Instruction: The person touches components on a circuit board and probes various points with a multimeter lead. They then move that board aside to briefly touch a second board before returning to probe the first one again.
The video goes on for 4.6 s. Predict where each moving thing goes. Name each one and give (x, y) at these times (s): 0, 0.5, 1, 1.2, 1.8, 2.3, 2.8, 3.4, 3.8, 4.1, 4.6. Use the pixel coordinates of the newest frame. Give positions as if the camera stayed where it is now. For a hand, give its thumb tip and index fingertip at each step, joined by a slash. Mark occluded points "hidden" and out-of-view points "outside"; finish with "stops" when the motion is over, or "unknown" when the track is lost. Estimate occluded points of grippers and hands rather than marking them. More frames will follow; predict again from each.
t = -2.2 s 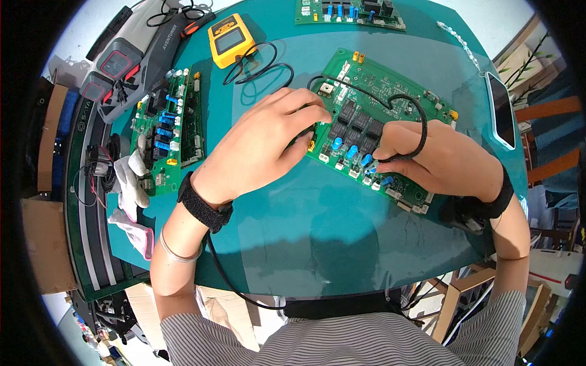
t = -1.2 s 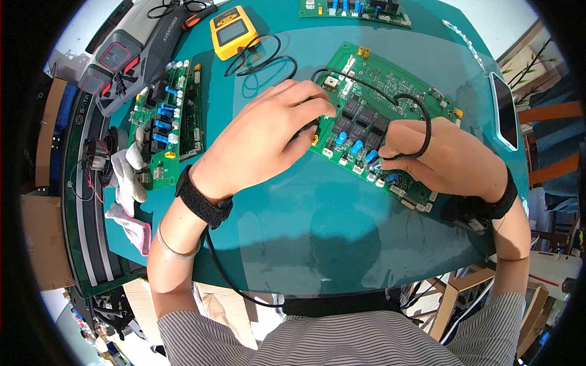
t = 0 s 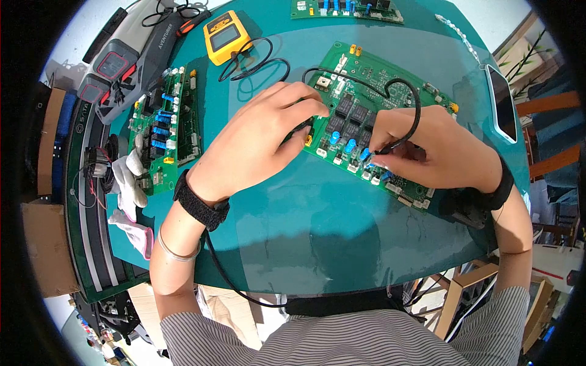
black multimeter probe lead: (394, 145) (393, 152) (393, 151) (393, 149) (392, 143) (395, 137) (393, 134) (392, 130) stops
right hand: (379, 164)/(381, 147) (378, 169)/(371, 154) (378, 167)/(371, 154) (380, 164)/(372, 151) (380, 163)/(371, 149) (379, 159)/(371, 146) (375, 158)/(372, 151) (371, 148)/(375, 145) stops

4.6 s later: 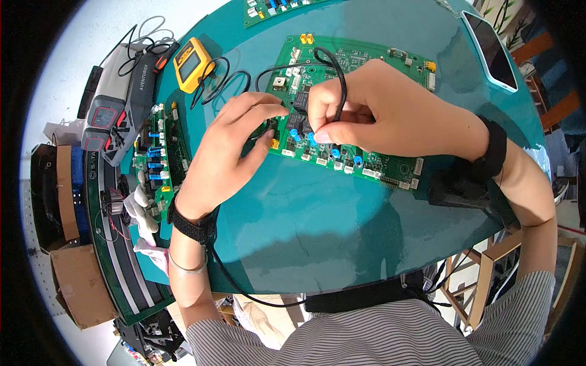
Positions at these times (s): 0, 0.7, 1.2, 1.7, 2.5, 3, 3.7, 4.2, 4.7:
black multimeter probe lead: (339, 112) (339, 112) (331, 146) (335, 158) (343, 170) (335, 123) (330, 141) (330, 135) (330, 141)
right hand: (321, 136)/(329, 130) (315, 141)/(325, 136) (316, 171)/(308, 166) (324, 177)/(316, 168) (330, 185)/(330, 177) (324, 150)/(311, 137) (324, 154)/(305, 148) (322, 153)/(302, 144) (322, 154)/(304, 149)

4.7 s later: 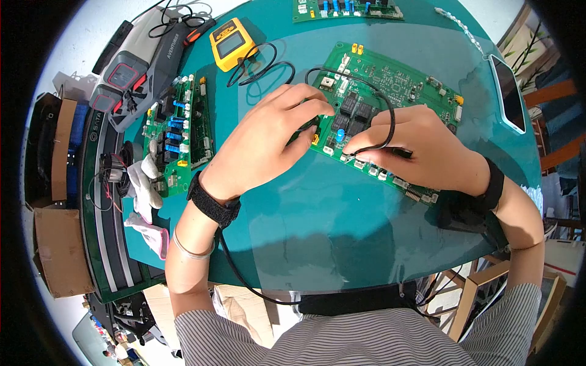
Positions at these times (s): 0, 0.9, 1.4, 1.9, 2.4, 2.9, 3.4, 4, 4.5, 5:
green circuit board: (385, 118) (385, 118) (385, 118) (385, 118) (385, 118) (385, 118) (384, 108) (367, 91) (357, 88) (358, 86)
black multimeter probe lead: (375, 147) (380, 143) (383, 138) (383, 137) (388, 164) (397, 171) (398, 145) (398, 106) (386, 104) (377, 109)
left hand: (304, 132)/(329, 112) (304, 131)/(327, 113) (303, 132)/(327, 112) (303, 131)/(328, 112) (303, 131)/(328, 111) (300, 136)/(326, 111) (303, 138)/(333, 99) (312, 142)/(315, 102) (320, 143)/(312, 107) (311, 112)/(311, 103)
right hand: (365, 158)/(350, 149) (367, 154)/(351, 145) (367, 151)/(353, 143) (369, 152)/(364, 146) (370, 167)/(370, 159) (361, 164)/(389, 160) (369, 149)/(368, 139) (382, 127)/(375, 117) (379, 120)/(372, 111) (373, 125)/(379, 117)

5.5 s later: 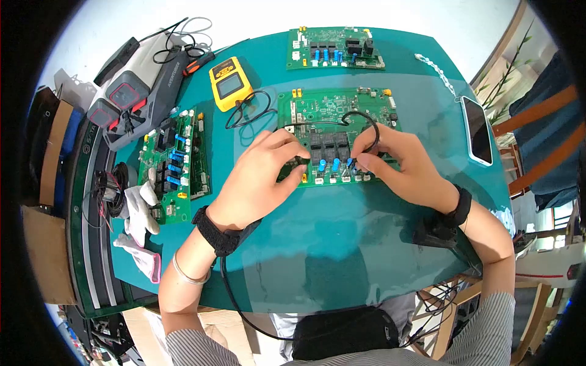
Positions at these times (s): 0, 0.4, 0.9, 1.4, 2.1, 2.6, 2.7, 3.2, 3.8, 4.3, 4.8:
black multimeter probe lead: (369, 148) (368, 158) (384, 145) (375, 146) (375, 144) (374, 149) (373, 149) (373, 150) (374, 151) (375, 142) (375, 148)
left hand: (297, 170)/(304, 156) (296, 173)/(304, 157) (299, 175)/(306, 157) (298, 174)/(306, 157) (300, 174)/(306, 158) (297, 173)/(306, 157) (293, 170)/(306, 157) (288, 168)/(307, 157) (293, 178)/(306, 157) (281, 166)/(296, 154) (284, 160)/(292, 150)
right hand: (361, 160)/(359, 154) (360, 167)/(358, 162) (371, 155)/(374, 155) (365, 157)/(366, 154) (366, 155)/(366, 152) (365, 158)/(369, 155) (365, 159)/(367, 156) (367, 160)/(370, 157) (367, 160)/(377, 160) (366, 157)/(369, 154) (357, 156)/(352, 146)

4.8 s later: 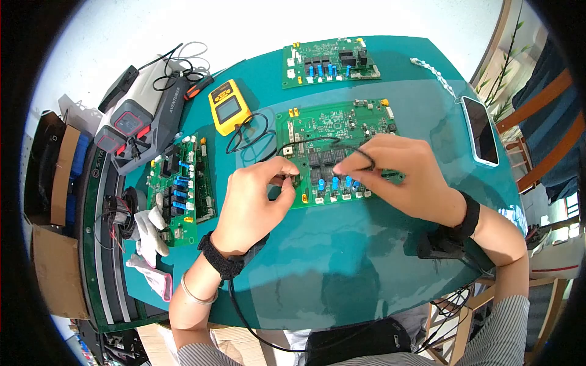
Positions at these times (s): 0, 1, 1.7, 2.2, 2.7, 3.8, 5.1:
green circuit board: (339, 150) (357, 149) stops
black multimeter probe lead: (370, 165) (363, 174) (358, 181) (353, 182) (360, 191) stops
left hand: (283, 182)/(291, 172) (307, 208)/(320, 193) stops
right hand: (351, 175)/(345, 165) (350, 183)/(353, 180) (346, 193)/(351, 185) (349, 194)/(350, 185) (347, 199)/(350, 193) (348, 201)/(350, 195) (347, 203)/(344, 196)

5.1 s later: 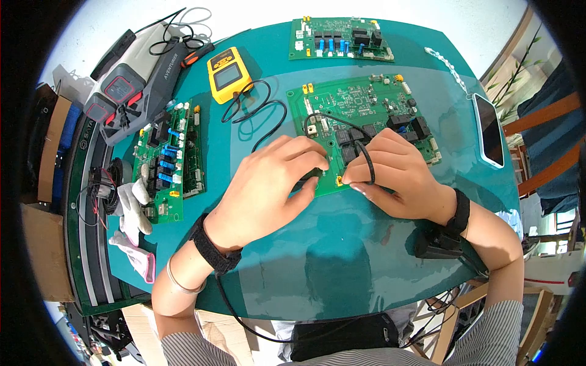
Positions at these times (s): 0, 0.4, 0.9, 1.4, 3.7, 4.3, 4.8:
green circuit board: (363, 132) (363, 132) (363, 132) (363, 132) (363, 132) (364, 132) (371, 154)
black multimeter probe lead: (372, 176) (371, 171) (394, 135) (393, 139) (379, 146) (348, 175) (385, 137)
left hand: (306, 185)/(323, 168) (291, 165)/(308, 152) (296, 171)/(312, 155) (296, 171)/(312, 155) unknown
right hand: (354, 186)/(353, 178) (357, 181)/(355, 172) (376, 145)/(372, 143) (372, 149)/(373, 150) (365, 157)/(370, 153) (355, 186)/(354, 179) (370, 153)/(372, 148)

